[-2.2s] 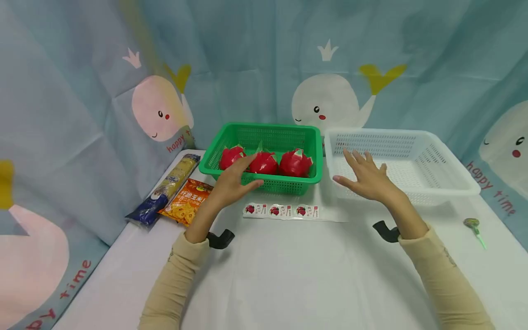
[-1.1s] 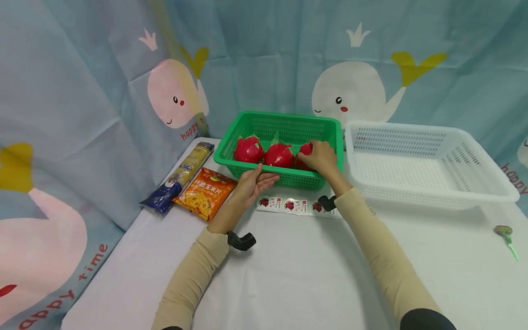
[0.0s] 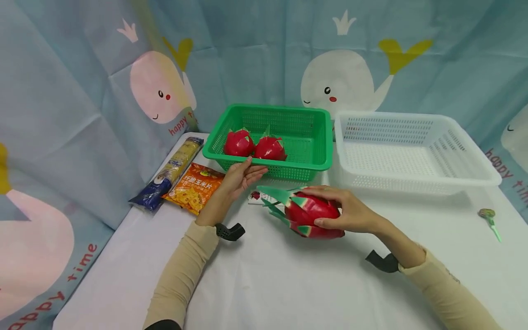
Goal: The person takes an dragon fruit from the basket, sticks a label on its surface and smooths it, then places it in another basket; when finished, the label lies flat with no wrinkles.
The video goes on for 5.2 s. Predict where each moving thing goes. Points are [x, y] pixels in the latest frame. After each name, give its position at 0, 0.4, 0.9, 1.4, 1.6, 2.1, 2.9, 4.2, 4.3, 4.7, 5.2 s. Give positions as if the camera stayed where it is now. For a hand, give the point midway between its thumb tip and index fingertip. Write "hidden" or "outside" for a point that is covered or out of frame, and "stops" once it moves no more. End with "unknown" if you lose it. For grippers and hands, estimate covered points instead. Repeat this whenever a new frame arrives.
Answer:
red dragon fruit: [314, 215] [306, 231] stops
white strip of fruit labels: [262, 198] [262, 198] [262, 198] [262, 198] [302, 197] [304, 197] [310, 199] [315, 192] [318, 190] [309, 199] [317, 199]
dragon fruit sticker label: [259, 197] [259, 197] [259, 197] [259, 197] [259, 197] [259, 197] [259, 197] [293, 180] [294, 180] [307, 174] [313, 183]
left hand: [250, 160] [250, 159] [250, 159] [248, 159] [248, 159] [250, 178] [259, 182] [277, 167] [276, 167] [259, 175] [287, 172]
right hand: [305, 209] [293, 229] [312, 195] [323, 196] [325, 198] [330, 198] [337, 198] [288, 176] [289, 175] [304, 166] [308, 173]

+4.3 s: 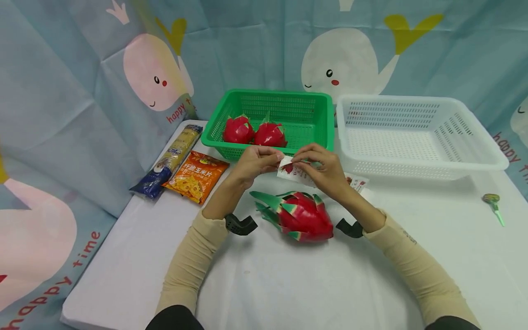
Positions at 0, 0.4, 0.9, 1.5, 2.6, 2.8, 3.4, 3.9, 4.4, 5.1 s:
white strip of fruit labels: [318, 179] [309, 188] [319, 189] stops
dragon fruit sticker label: [292, 170] [306, 164] [312, 172] [319, 179] [326, 222] [326, 220] [315, 209] [315, 205] [314, 209] [313, 217]
left hand: [276, 156] [259, 164] [287, 161] [300, 170] [312, 216] [313, 217] [304, 209] [300, 206] [300, 208] [249, 155]
right hand: [289, 164] [304, 155] [308, 162] [326, 175] [326, 219] [326, 217] [312, 202] [308, 204] [313, 203] [288, 194]

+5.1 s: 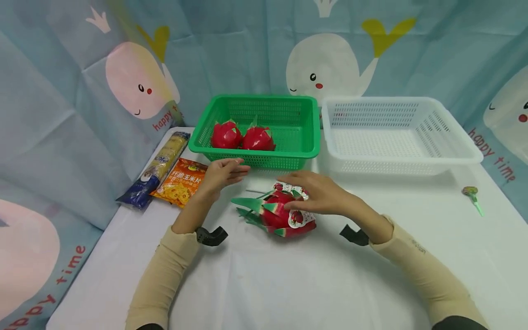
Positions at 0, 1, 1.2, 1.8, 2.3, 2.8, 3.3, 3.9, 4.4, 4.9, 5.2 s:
red dragon fruit: [288, 214] [301, 197] [330, 150] [349, 141] stops
red dragon fruit: [258, 139] [258, 139] [258, 139] [258, 139] [258, 139] [258, 139] [259, 140] [261, 139] [281, 123] [300, 201] [288, 214]
dragon fruit sticker label: [300, 217] [317, 203] [343, 156] [352, 144] stops
left hand: [237, 159] [225, 153] stops
right hand: [277, 196] [282, 183] [320, 126] [350, 122] [344, 128] [311, 108] [260, 128] [258, 130] [280, 111] [294, 193] [281, 209]

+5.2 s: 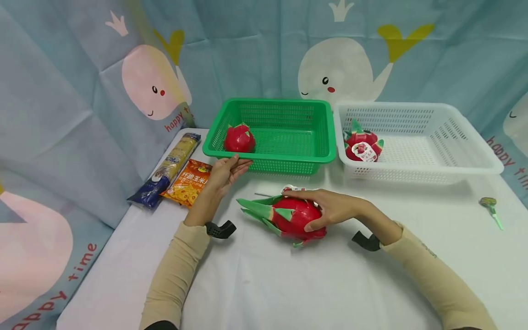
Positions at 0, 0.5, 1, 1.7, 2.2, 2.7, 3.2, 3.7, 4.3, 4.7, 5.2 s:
white strip of fruit labels: [295, 191] [311, 196] [312, 197] [310, 192] [311, 187] [307, 186] [298, 182] [303, 192] stops
dragon fruit sticker label: [293, 190] [293, 190] [293, 190] [293, 190] [293, 190] [307, 184] [317, 178] [313, 180] [307, 195] [313, 214] [313, 214]
left hand: [234, 156] [235, 156] [246, 159] [276, 182] [284, 173] [290, 171] [273, 172] [284, 171] [289, 188] [290, 212] [298, 211]
right hand: [290, 214] [316, 193] [331, 198] [332, 195] [303, 178] [299, 181] [310, 169] [303, 171] [315, 191] [316, 207] [310, 208]

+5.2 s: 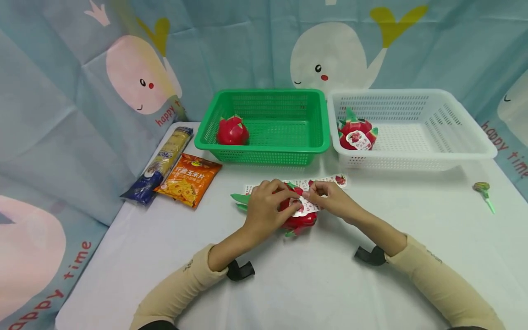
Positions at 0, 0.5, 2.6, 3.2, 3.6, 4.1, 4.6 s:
red dragon fruit: [294, 208] [291, 207] [286, 210] [288, 213] [286, 218] [291, 221] [388, 122]
dragon fruit sticker label: [304, 207] [299, 204] [299, 209] [302, 214] [304, 219] [306, 225] [405, 130]
left hand: [292, 204] [292, 206] [228, 150] [223, 148] stops
right hand: [305, 200] [296, 195] [271, 199] [265, 213] [261, 217] [269, 212] [385, 103]

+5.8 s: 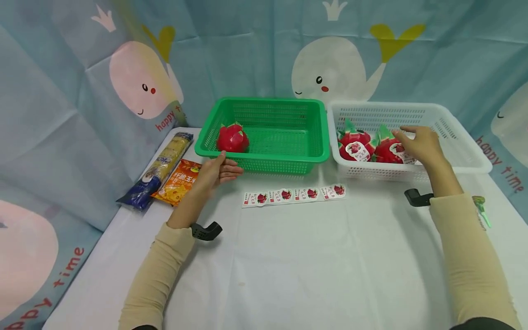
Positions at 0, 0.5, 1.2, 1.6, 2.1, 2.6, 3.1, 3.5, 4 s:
red dragon fruit: [233, 139] [233, 139] [253, 141] [261, 141] [264, 121] [284, 225] stops
left hand: [225, 157] [218, 132] [246, 133] [254, 137] [255, 121] [278, 222] [280, 223] [279, 224] [244, 191]
right hand: [395, 127] [387, 178] [410, 165] [410, 165] [409, 164] [408, 164] [353, 189] [322, 197] [324, 196]

